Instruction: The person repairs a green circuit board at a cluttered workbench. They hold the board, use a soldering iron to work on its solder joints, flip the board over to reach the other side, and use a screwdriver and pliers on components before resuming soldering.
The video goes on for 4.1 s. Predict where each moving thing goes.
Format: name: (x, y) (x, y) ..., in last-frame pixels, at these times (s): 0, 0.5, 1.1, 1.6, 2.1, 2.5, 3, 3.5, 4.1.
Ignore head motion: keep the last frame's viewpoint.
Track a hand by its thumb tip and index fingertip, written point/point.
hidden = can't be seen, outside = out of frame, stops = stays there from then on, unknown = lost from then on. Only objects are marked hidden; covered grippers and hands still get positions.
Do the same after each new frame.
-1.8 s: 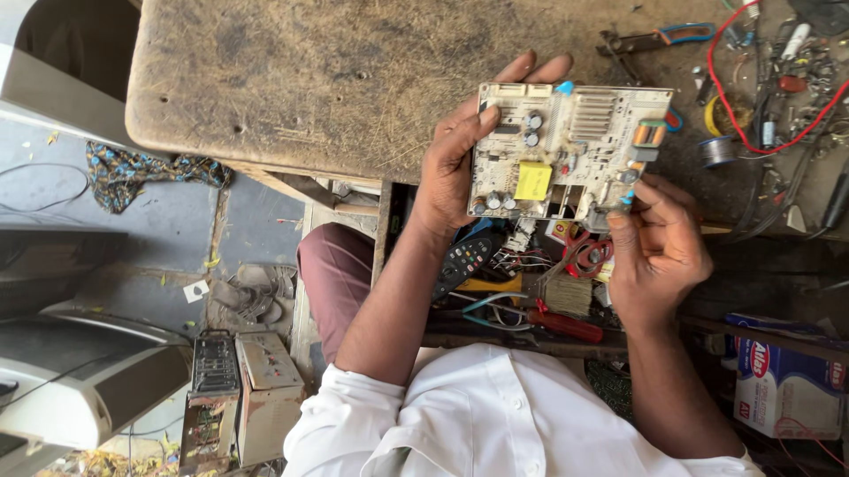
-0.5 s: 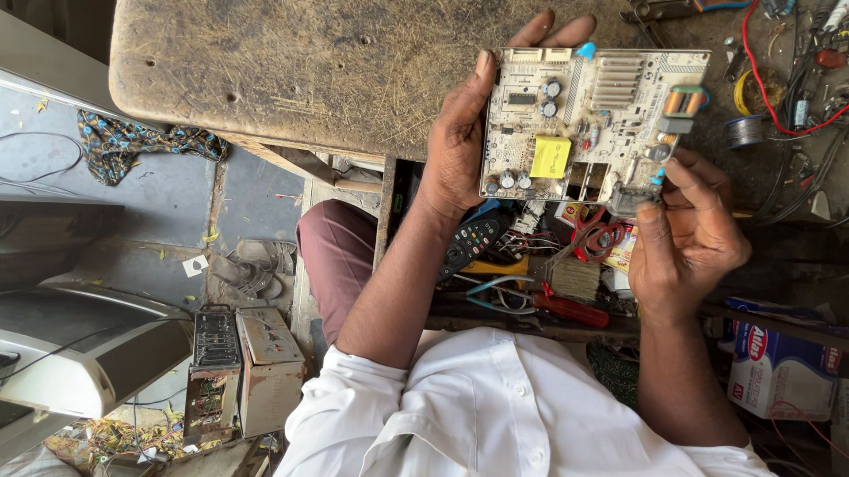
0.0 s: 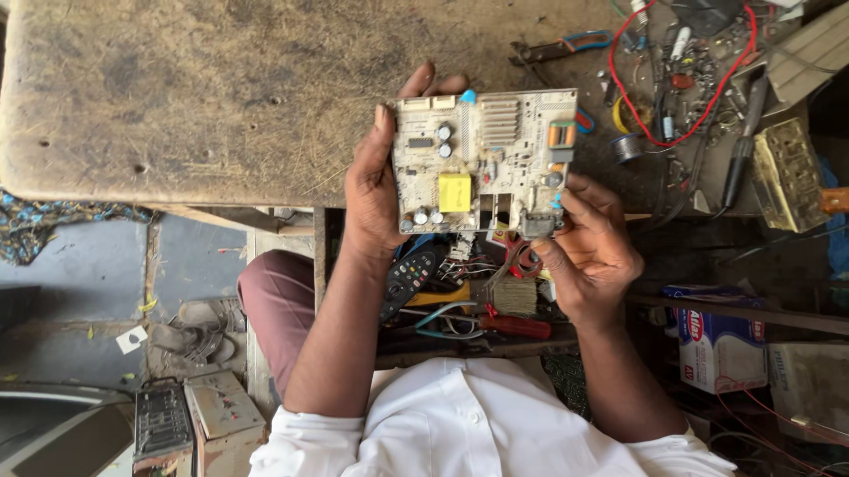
green circuit board: (484, 163) (481, 163) (446, 110) (402, 52) (386, 46) (381, 35) outside outside outside
left hand: (381, 108)/(431, 65) (375, 109)/(428, 71) (269, 17)/outside outside outside outside outside outside outside
right hand: (536, 238)/(562, 193) (521, 242)/(554, 199) (510, 222)/(541, 178) (496, 216)/(552, 141) (501, 211)/(571, 128) (552, 201)/(656, 94) outside/(810, 45) outside/(772, 28) outside/(695, 62)

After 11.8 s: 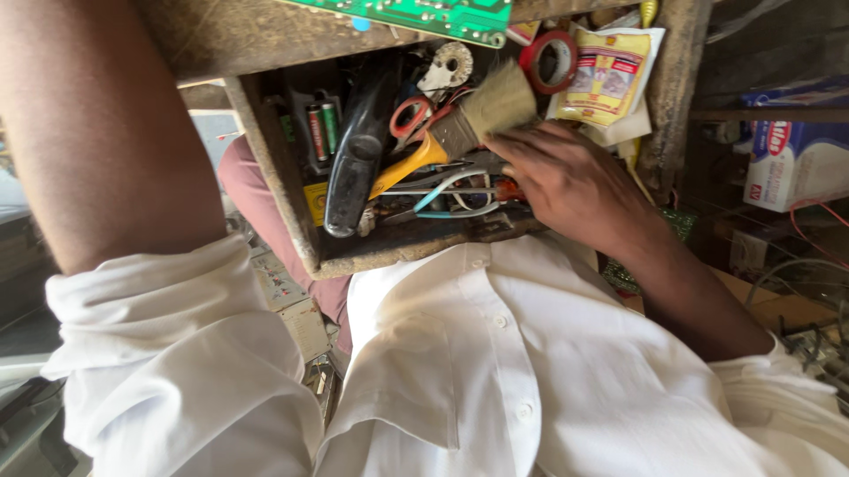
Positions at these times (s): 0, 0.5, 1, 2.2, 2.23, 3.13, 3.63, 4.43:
green circuit board: (418, 13) (418, 13) (418, 13) (418, 13) (418, 13) outside outside outside
yellow-handled paintbrush: (451, 135) (435, 117) (442, 92) (463, 72) (463, 71) (468, 61) stops
right hand: (511, 168)/(493, 134) (441, 181)/(436, 172) (435, 171)/(438, 160) (433, 153)/(419, 131) (435, 156)/(420, 130) outside outside outside

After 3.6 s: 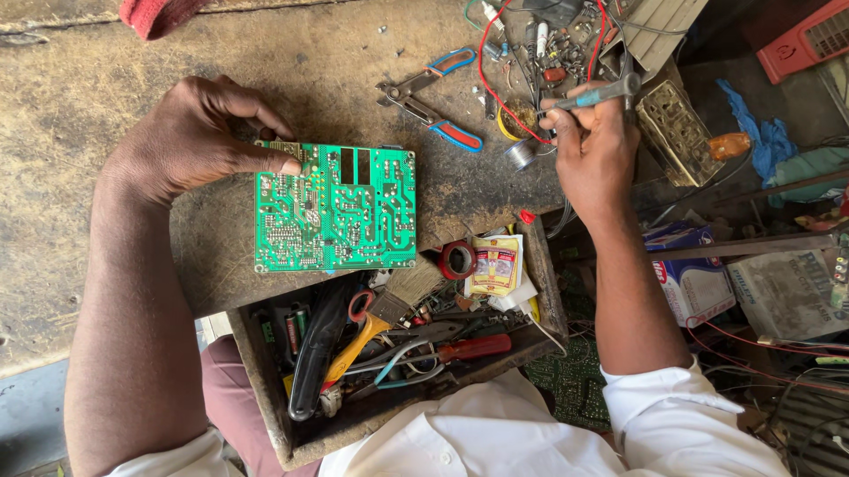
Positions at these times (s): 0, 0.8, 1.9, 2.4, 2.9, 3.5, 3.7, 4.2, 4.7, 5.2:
green circuit board: (336, 208) (338, 208) (327, 219) (337, 206) (337, 206) (335, 205) (327, 211) (320, 214) stops
blue-grey screwdriver: (590, 97) (588, 96) (614, 123) (578, 102) (576, 108) (595, 98) (635, 113) (481, 222) (463, 214) (461, 217)
left hand: (292, 171)/(289, 142) (293, 166)/(289, 137) (302, 167)/(294, 137) (298, 167)/(294, 138) (298, 166)/(293, 139) (299, 166)/(293, 137) (303, 162)/(296, 132) stops
right hand: (558, 112)/(574, 92) (557, 112)/(573, 96) (584, 124)/(606, 113) (556, 112)/(570, 95) (552, 116)/(565, 101) (573, 105)/(591, 90) (603, 115)/(623, 106) (476, 227)/(487, 215) (458, 221)/(474, 207) (456, 223)/(473, 209)

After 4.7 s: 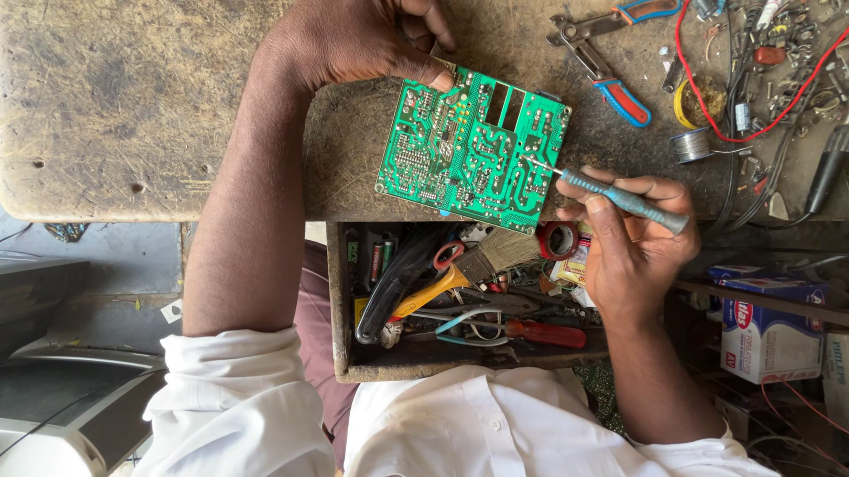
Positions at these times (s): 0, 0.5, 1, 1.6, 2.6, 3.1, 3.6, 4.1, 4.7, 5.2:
blue-grey screwdriver: (606, 193) (604, 196) (599, 193) (591, 195) (688, 273) (626, 256) (582, 242) (582, 243) (585, 237) (572, 229)
left hand: (449, 85)/(449, 53) (446, 88)/(446, 56) (447, 90)/(446, 56) (446, 90)/(445, 58) (445, 93)/(443, 52) (445, 97)/(440, 53) (446, 95)/(425, 65) (444, 96)/(421, 70) (446, 95)/(427, 65) (445, 94)/(429, 64)
right hand: (596, 199)/(625, 189) (593, 201)/(623, 190) (586, 199)/(615, 183) (573, 202)/(602, 190) (652, 265)/(675, 252) (619, 273)/(651, 263) (572, 257)/(608, 248) (574, 256)/(605, 245) (584, 250)/(601, 239) (574, 240)/(586, 234)

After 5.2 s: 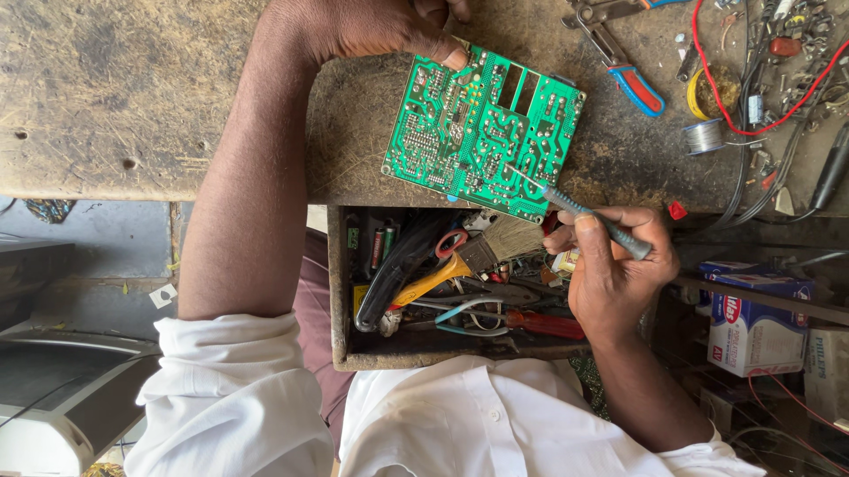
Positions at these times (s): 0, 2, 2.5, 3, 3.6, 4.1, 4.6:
green circuit board: (483, 130) (464, 142) hidden hidden (485, 123) (483, 122) (481, 117)
blue-grey screwdriver: (581, 212) (490, 289) stops
soldering iron: (837, 156) (837, 156) (836, 161) (834, 165) (814, 201) (796, 235) (662, 222)
left hand: (462, 66)/(445, 35) (433, 72)/(453, 23) unknown
right hand: (588, 220)/(601, 213) (845, 242)/outside unknown

